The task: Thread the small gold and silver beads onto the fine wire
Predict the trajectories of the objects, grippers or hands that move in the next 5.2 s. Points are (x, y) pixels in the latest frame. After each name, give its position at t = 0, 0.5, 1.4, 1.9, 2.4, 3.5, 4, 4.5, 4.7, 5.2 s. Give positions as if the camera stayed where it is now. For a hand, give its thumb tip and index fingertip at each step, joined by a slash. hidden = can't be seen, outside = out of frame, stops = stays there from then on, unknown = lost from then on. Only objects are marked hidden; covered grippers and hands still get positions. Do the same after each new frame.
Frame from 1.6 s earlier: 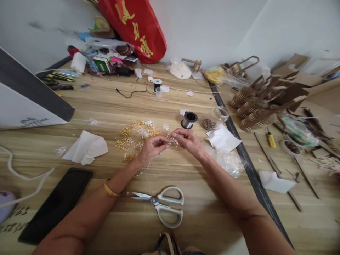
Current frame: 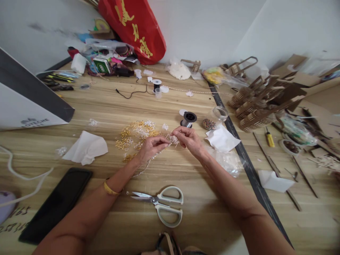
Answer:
beaded wire strand: (169, 142) (169, 143) (163, 145) (167, 147) (166, 147) (161, 146) (160, 146) (157, 147) (159, 147) (161, 148)
left hand: (171, 146)/(170, 145) (171, 147)/(169, 148) (168, 146)/(167, 146) (170, 145)/(167, 146) (169, 146)/(167, 147) (164, 143)/(162, 143) (165, 144)/(163, 144) (164, 138)/(161, 138) (167, 140)/(164, 140) (164, 143)/(164, 144)
right hand: (174, 132)/(173, 137) (172, 133)/(173, 139) (169, 135)/(172, 141) (170, 136)/(172, 142) (171, 137)/(173, 143) (192, 122)/(188, 121) (179, 130)/(175, 129) (167, 137)/(163, 135) (167, 139)/(165, 141) (168, 141)/(167, 143)

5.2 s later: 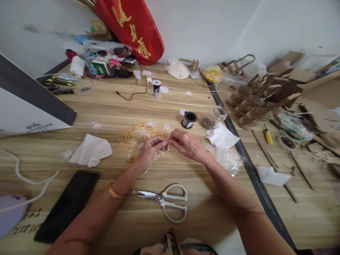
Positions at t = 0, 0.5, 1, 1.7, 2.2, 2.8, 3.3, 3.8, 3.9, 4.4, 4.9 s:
left hand: (168, 143)/(167, 144) (170, 146)/(169, 145) (167, 141)/(167, 146) (168, 145)/(167, 147) (165, 139)/(164, 142) (165, 141)/(164, 142) (163, 138)/(162, 140) (162, 137)/(160, 140) (162, 137)/(161, 140) (166, 140)/(164, 141) (167, 142)/(166, 142)
right hand: (170, 141)/(169, 143) (173, 140)/(173, 142) (171, 140)/(171, 142) (169, 143)/(168, 142) (173, 141)/(172, 137) (174, 140)/(173, 142) (175, 139)/(174, 141) (177, 139)/(175, 141) (177, 140)/(174, 141) (174, 142)/(171, 142) (171, 142)/(169, 143)

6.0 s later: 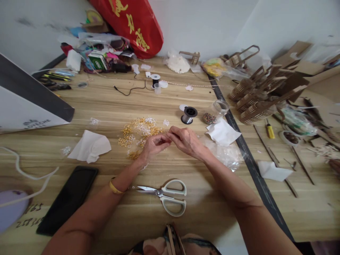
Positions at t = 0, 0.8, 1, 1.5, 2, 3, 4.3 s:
left hand: (172, 145)/(170, 143) (170, 141)/(172, 139) (169, 142)/(172, 139) (171, 143)/(172, 143) (171, 144)/(169, 144) (171, 144)/(169, 145) (165, 137)/(165, 139)
right hand: (169, 135)/(170, 139) (172, 131)/(173, 135) (173, 130)/(174, 136) (171, 131)/(173, 137) (172, 130)/(173, 134) (175, 130)/(171, 128) (168, 137)/(167, 138)

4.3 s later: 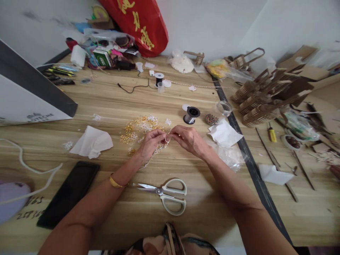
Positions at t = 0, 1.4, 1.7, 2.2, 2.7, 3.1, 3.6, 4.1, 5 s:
left hand: (167, 136)/(167, 138) (167, 136)/(166, 137) (167, 136)/(167, 138) (168, 137)/(167, 137) (172, 139)/(170, 140) (173, 141)/(171, 143) stops
right hand: (171, 136)/(170, 137) (172, 134)/(174, 136) (173, 132)/(174, 135) (171, 134)/(175, 134) (166, 137)/(167, 137) (167, 137)/(170, 141) (169, 131)/(173, 138) (170, 128)/(174, 136) (168, 133)/(169, 138)

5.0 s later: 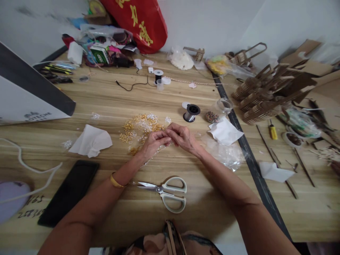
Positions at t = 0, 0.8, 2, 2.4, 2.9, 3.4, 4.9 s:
left hand: (172, 140)/(170, 142) (171, 139)/(169, 141) (167, 135)/(165, 136) (167, 135)/(165, 136) (169, 135)/(167, 137) (171, 138)/(169, 140) (169, 138)/(166, 137)
right hand: (167, 131)/(168, 136) (167, 131)/(170, 136) (178, 140)/(175, 142) (182, 139)/(178, 141) (181, 133)/(178, 135) (178, 132)/(176, 134) (171, 136)/(167, 136)

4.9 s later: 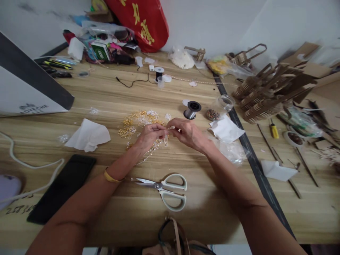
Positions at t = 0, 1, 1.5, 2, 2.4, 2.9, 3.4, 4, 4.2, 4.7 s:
left hand: (169, 132)/(166, 132) (169, 127)/(169, 128) (167, 127)/(167, 125) (167, 128)/(168, 126) (170, 131)/(168, 128) (172, 135)/(171, 134) (169, 129)/(167, 130) stops
right hand: (171, 130)/(167, 130) (176, 128)/(174, 129) (175, 129)/(173, 130) (175, 130)/(172, 131) (175, 129)/(173, 131) (170, 131)/(169, 132) (172, 130)/(169, 130) (170, 133)/(168, 134) (171, 134)/(169, 134) (172, 131)/(172, 136)

